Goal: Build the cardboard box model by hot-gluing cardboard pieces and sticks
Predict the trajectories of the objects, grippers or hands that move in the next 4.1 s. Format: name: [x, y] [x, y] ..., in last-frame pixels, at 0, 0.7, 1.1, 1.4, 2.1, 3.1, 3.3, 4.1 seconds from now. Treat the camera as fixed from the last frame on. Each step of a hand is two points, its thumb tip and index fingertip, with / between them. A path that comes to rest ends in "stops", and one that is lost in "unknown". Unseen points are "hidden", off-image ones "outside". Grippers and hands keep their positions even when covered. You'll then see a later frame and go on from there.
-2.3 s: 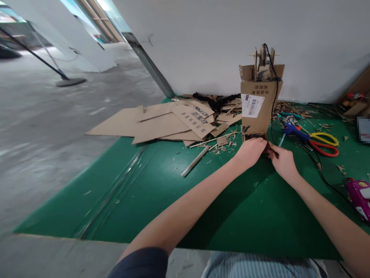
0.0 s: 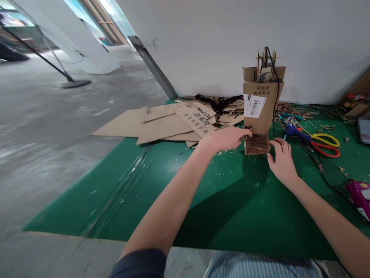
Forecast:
left hand: [240, 142]/[250, 139] [245, 146]/[250, 148] [247, 146]/[250, 148] [247, 147]/[250, 148] [246, 147]/[249, 148] [246, 148]/[248, 147] [246, 147]/[248, 148] [242, 149]/[244, 144]
right hand: [270, 152]/[267, 143] [256, 147]/[254, 149] [256, 149]/[254, 151] [256, 149]/[254, 150] [254, 150]/[252, 150] [260, 148]/[257, 148] [261, 148]/[257, 149] [248, 153]/[251, 148]

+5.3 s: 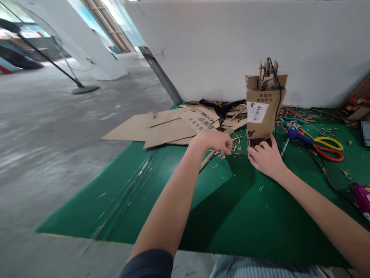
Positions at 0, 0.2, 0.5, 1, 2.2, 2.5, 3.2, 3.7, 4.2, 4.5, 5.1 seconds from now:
short wooden stick: hidden hidden hidden [243, 148] [265, 153] [274, 143] [276, 151] [270, 153] stops
left hand: [228, 155]/[225, 157] [229, 156]/[229, 157] [244, 155]/[243, 158] [239, 152]/[235, 153] [270, 147]/[273, 142] [278, 145]/[275, 135] [268, 150]/[261, 153] [263, 152]/[258, 155] [266, 155]/[260, 157] [266, 154]/[260, 156] [264, 152]/[259, 155]
right hand: [251, 156]/[250, 154] [251, 156]/[250, 154] [251, 156]/[249, 152] [254, 157]/[249, 146] [264, 167]/[265, 156] [281, 152]/[277, 145] [281, 153]/[279, 151] [277, 157]/[273, 154] stops

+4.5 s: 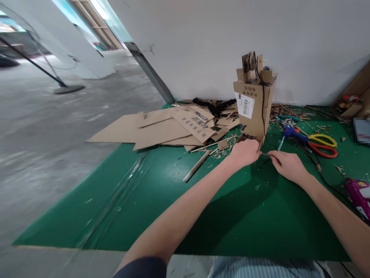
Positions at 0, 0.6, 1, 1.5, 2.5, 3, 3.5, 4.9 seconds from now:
left hand: [261, 152]/[255, 155] [259, 150]/[255, 154] [259, 151]/[255, 154] [259, 159]/[256, 158] [266, 154]/[263, 154] [264, 153]/[260, 154] [262, 154]/[260, 152] [261, 152]/[265, 140]

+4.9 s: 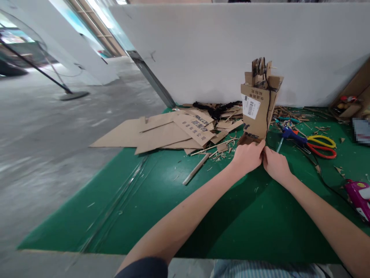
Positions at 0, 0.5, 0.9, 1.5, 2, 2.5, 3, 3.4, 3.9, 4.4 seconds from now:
short wooden stick: hidden [263, 150] [266, 153] [274, 153] [273, 155] [273, 156] stops
left hand: [259, 154]/[264, 142] [259, 153]/[261, 150] [258, 153]/[262, 147] [267, 156]/[274, 145] [237, 115]/[232, 105] [243, 120]/[237, 111] [252, 128]/[245, 116] [245, 128]/[243, 117] [225, 137]/[227, 135] [228, 133]/[228, 133]
right hand: [265, 156]/[262, 152] [265, 154]/[263, 153] [272, 157]/[271, 158] [279, 158]/[275, 153] [271, 156]/[272, 151] [271, 154]/[269, 148] [294, 142]/[290, 137] [314, 133]/[329, 118] [331, 138]/[334, 119] [285, 152]/[281, 140]

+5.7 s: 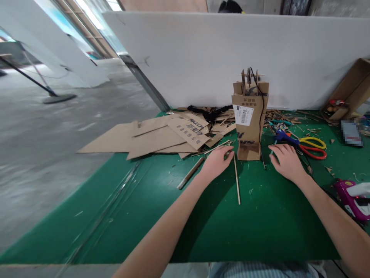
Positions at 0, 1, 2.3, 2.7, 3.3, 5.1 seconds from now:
red and yellow scissors: [306, 145] [303, 144] [324, 122] [312, 131] [284, 149] [284, 154]
left hand: [232, 151]/[234, 148] [223, 150]/[222, 146] [228, 153]/[228, 148] [230, 154]/[230, 148] [223, 150]/[222, 144] [212, 124]/[206, 108]
right hand: [272, 155]/[268, 148] [309, 147]/[308, 143] [337, 127]/[342, 120] unknown

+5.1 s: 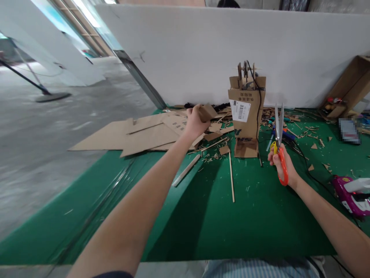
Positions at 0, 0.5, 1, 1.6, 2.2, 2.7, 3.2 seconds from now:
red and yellow scissors: [279, 146] [266, 152] [267, 156] [263, 158] [262, 158] [264, 157] [264, 156]
small rectangular cardboard piece: [206, 113] [200, 96] [222, 103] [234, 123] [234, 112] [244, 120] [247, 123]
left hand: [208, 121]/[203, 104] [205, 100]/[181, 76] [225, 109]/[215, 106] [232, 115]/[222, 117] [232, 113]/[216, 117] [246, 123]/[237, 121] [249, 126]/[241, 128]
right hand: [271, 155]/[271, 152] [258, 162]/[262, 154] [259, 166]/[260, 158] [257, 167]/[255, 165] [255, 171]/[257, 167] [256, 168]/[256, 161] [257, 166]/[257, 161]

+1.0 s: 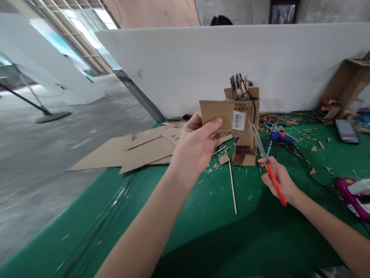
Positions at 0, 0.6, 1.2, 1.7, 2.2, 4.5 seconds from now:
red and yellow scissors: [267, 163] [263, 165] [262, 165] [264, 164] [264, 163] [286, 151]
small rectangular cardboard piece: [217, 115] [231, 133] [230, 123] [241, 130] [244, 132] [265, 121]
left hand: [221, 120]/[211, 119] [228, 126]/[219, 129] [228, 124]/[213, 130] [243, 133]/[234, 132] [246, 135]/[238, 137] [271, 120]/[265, 120]
right hand: [260, 173]/[260, 165] [257, 176]/[256, 173] [256, 180]/[258, 175] [257, 176]/[257, 169] [258, 174]/[257, 169] [277, 155]/[281, 168]

